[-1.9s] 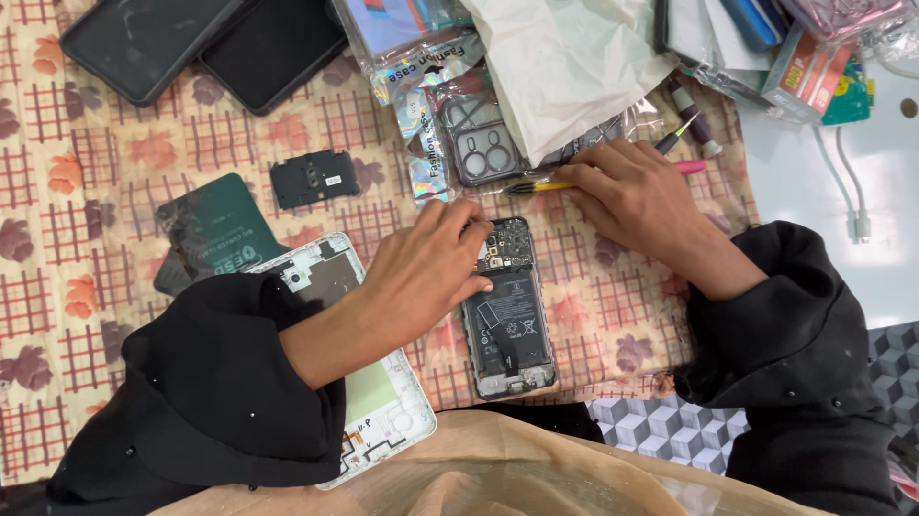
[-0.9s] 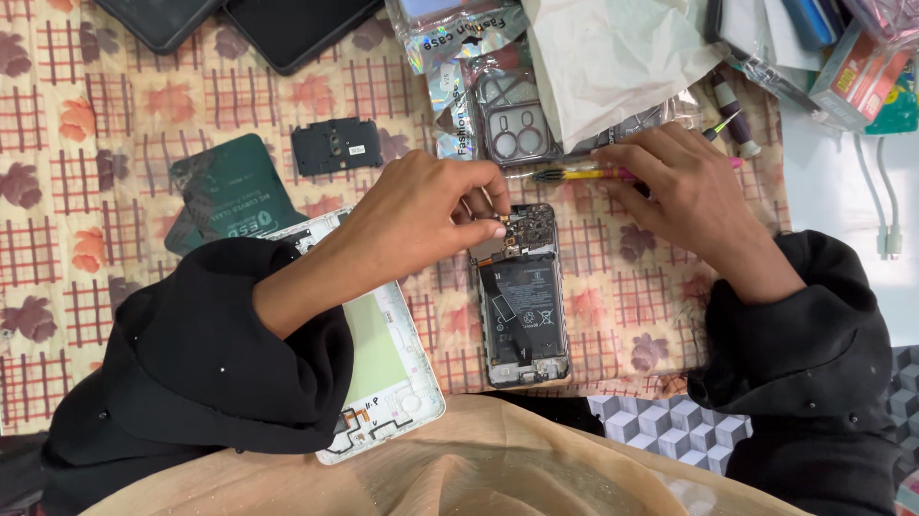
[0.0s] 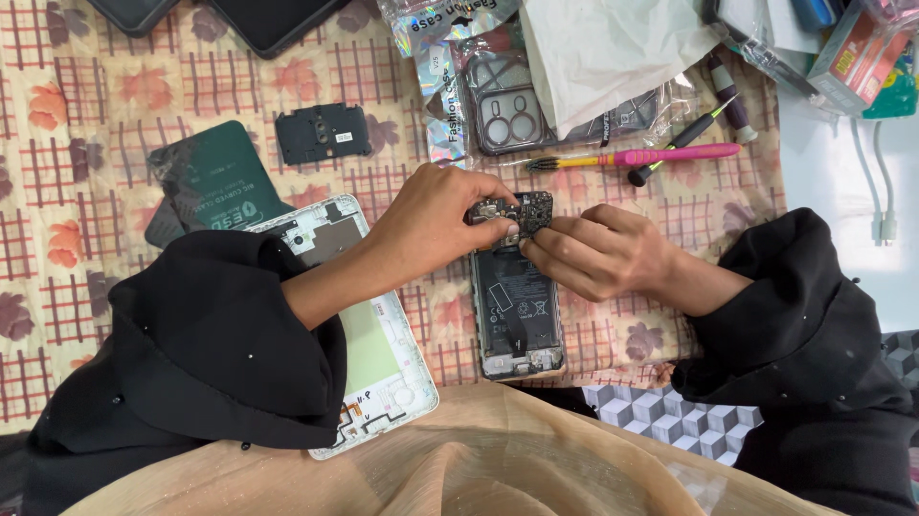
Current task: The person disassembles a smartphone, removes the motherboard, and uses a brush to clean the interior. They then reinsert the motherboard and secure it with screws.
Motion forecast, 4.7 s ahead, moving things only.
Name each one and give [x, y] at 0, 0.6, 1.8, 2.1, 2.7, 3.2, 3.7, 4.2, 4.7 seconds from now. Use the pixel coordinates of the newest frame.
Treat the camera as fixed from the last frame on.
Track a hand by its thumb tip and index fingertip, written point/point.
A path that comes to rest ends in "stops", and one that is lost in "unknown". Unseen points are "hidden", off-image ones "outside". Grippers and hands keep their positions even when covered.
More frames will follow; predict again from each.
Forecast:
phone motherboard: [513, 216] [514, 219] [363, 115] [328, 114] stops
pink and yellow toothbrush: [632, 158] [632, 158] [613, 158] [599, 186] [590, 223] [619, 203] [611, 176] [578, 212] [595, 181]
left hand: [509, 229]/[507, 203] [520, 212]/[524, 198] [358, 100]/[342, 63] [464, 238]/[469, 166] [466, 266]/[478, 195] [467, 267]/[473, 197] [439, 298]/[469, 251] [505, 356]/[488, 270] [473, 324]/[491, 270]
right hand: [545, 244]/[528, 240] [524, 262]/[502, 257] [676, 144]/[663, 126] [668, 177]/[641, 165] [663, 194]/[629, 206] [675, 183]/[641, 179] [671, 167]/[644, 161] [643, 193]/[615, 207] [656, 179]/[627, 172]

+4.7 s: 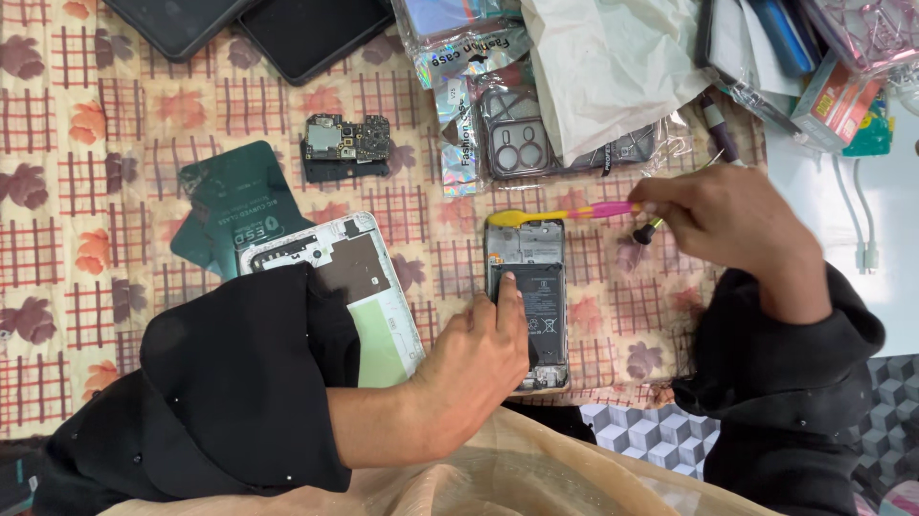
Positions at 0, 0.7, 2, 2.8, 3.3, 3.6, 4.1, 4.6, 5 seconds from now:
pink and yellow toothbrush: [603, 209] [596, 238] [645, 212] [639, 202] [586, 238] [584, 213] [601, 214] [626, 224] [643, 211]
left hand: [479, 346]/[498, 293] [473, 343]/[498, 298] [483, 332]/[498, 294] [474, 331]/[486, 295] [479, 320]/[494, 285] [470, 315]/[491, 282] stops
right hand: [662, 210]/[633, 201] [662, 230]/[630, 233] [679, 216]/[688, 208] [653, 213]/[671, 213] [600, 250]/[628, 237] [605, 232]/[655, 241] [627, 227]/[665, 238] [648, 230]/[658, 231] [669, 225]/[688, 215]

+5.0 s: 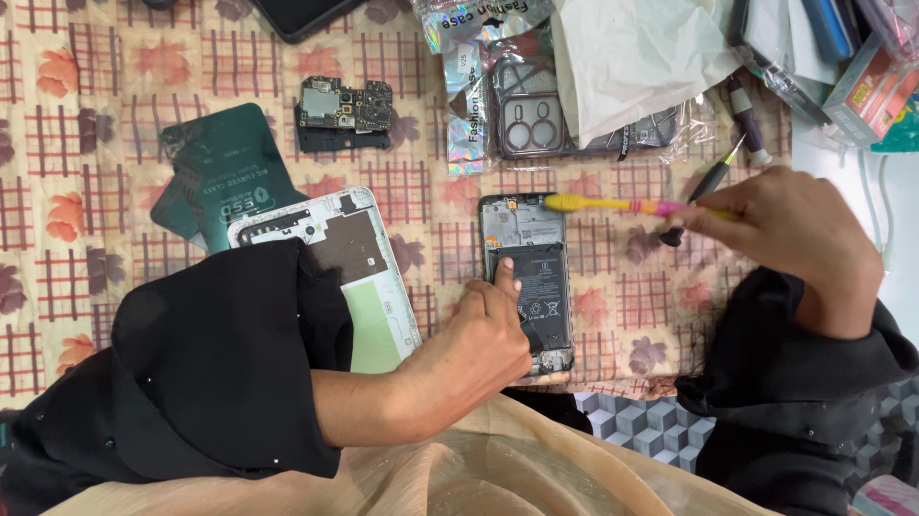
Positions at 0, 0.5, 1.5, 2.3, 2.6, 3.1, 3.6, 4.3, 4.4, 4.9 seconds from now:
phone motherboard: [346, 106] [346, 106] [365, 115] [522, 199] [537, 229] stops
pink and yellow toothbrush: [658, 208] [626, 234] [700, 150] [674, 171] [701, 161] stops
left hand: [470, 305]/[502, 272] [453, 309]/[502, 273] [364, 152]/[334, 84] [494, 196]/[488, 183] [531, 215]/[525, 204] [530, 212]/[526, 207] [515, 227]/[523, 206] [518, 241]/[529, 222] [516, 243]/[527, 221] [523, 257]/[523, 222]
right hand: [685, 224]/[704, 215] [651, 247]/[667, 248] [728, 149]/[749, 146] [653, 189]/[655, 163] [634, 199]/[637, 180] [632, 196]/[634, 178] [631, 202]/[633, 182] [554, 282]/[545, 274] [560, 252]/[557, 243] [577, 249]/[577, 247]

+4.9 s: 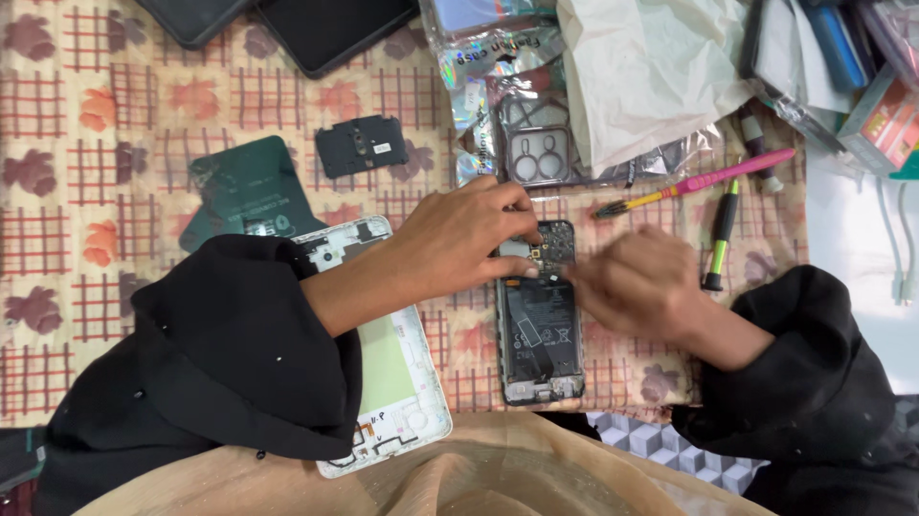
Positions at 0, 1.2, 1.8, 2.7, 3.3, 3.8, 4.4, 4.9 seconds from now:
left hand: [527, 279]/[527, 246] [525, 281]/[527, 245] [525, 279]/[528, 245] [506, 273]/[531, 245] [502, 274]/[523, 246] [513, 267]/[528, 241] [508, 270]/[523, 241] [504, 271]/[519, 243]
right hand: [577, 272]/[578, 270] [557, 282]/[557, 272] [561, 280]/[556, 271] [566, 296]/[554, 282] [536, 334]/[524, 275] [533, 309]/[520, 273] [535, 320]/[523, 276] [535, 320]/[523, 275]

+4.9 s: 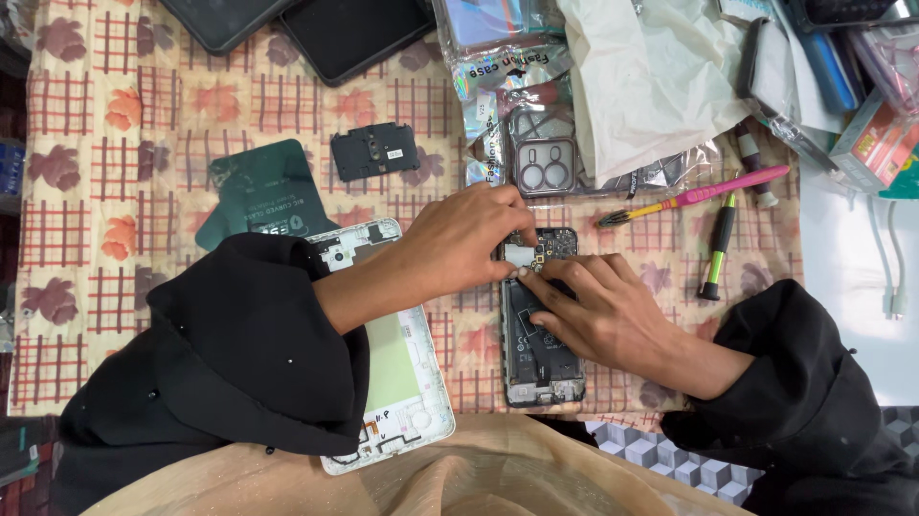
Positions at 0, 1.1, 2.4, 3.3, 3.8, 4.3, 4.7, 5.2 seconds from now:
black plastic motherboard cover: [375, 151] [375, 151] [388, 153] [547, 250] [544, 252] [547, 254] [538, 254] [538, 254]
black and green screwdriver: [719, 244] [719, 244] [719, 244] [731, 258] [734, 265] [702, 226] [667, 227] [632, 256]
left hand: [507, 272]/[523, 245] [506, 278]/[533, 228] [361, 183]/[367, 122] [538, 283]/[545, 219] [540, 281]/[542, 225] [541, 284]/[541, 231] [541, 281]/[537, 232] [538, 282]/[536, 238]
right hand: [538, 322]/[526, 277] [580, 247]/[579, 238] [600, 239]/[603, 238] [724, 272]/[696, 259] [737, 240]/[720, 250] [661, 245]/[687, 218] [651, 237]/[759, 197] [626, 267]/[706, 257]

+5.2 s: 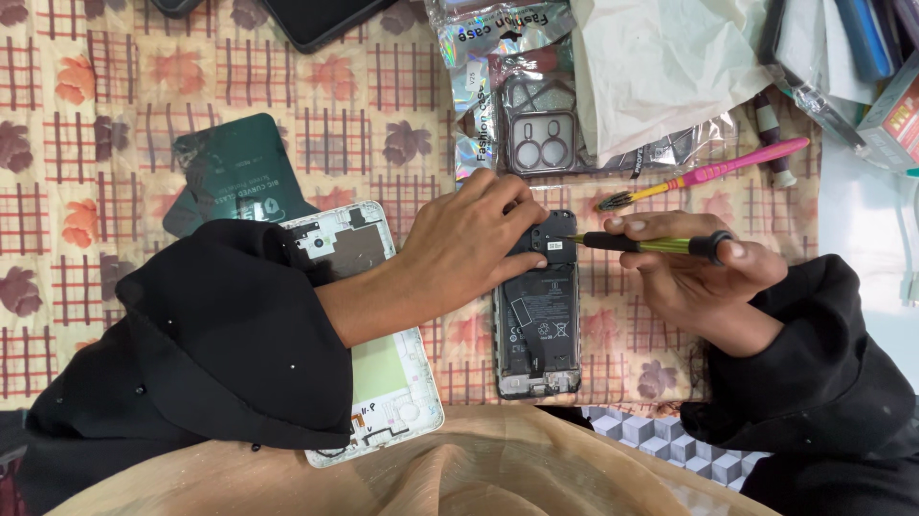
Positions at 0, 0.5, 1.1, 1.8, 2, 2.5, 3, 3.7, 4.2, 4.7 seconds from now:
black and green screwdriver: [643, 245] [626, 243] [582, 230] [596, 245] [599, 229] [612, 232] [611, 236] [611, 211] [607, 242] [646, 230]
left hand: [538, 267]/[536, 221] [534, 266]/[533, 218] [534, 266]/[529, 218] [525, 267]/[531, 207] [511, 268]/[531, 206] [497, 271]/[535, 199] [496, 257]/[501, 210] [505, 267]/[496, 203] [511, 275]/[509, 205] [500, 248]/[497, 215]
right hand: [630, 250]/[716, 240] [619, 244]/[690, 237] [559, 240]/[609, 218] [575, 246]/[605, 232] [574, 258]/[630, 222] [600, 245]/[658, 223] [589, 249]/[645, 231] [577, 232]/[668, 194] [611, 263]/[643, 239] [625, 231]/[728, 242]

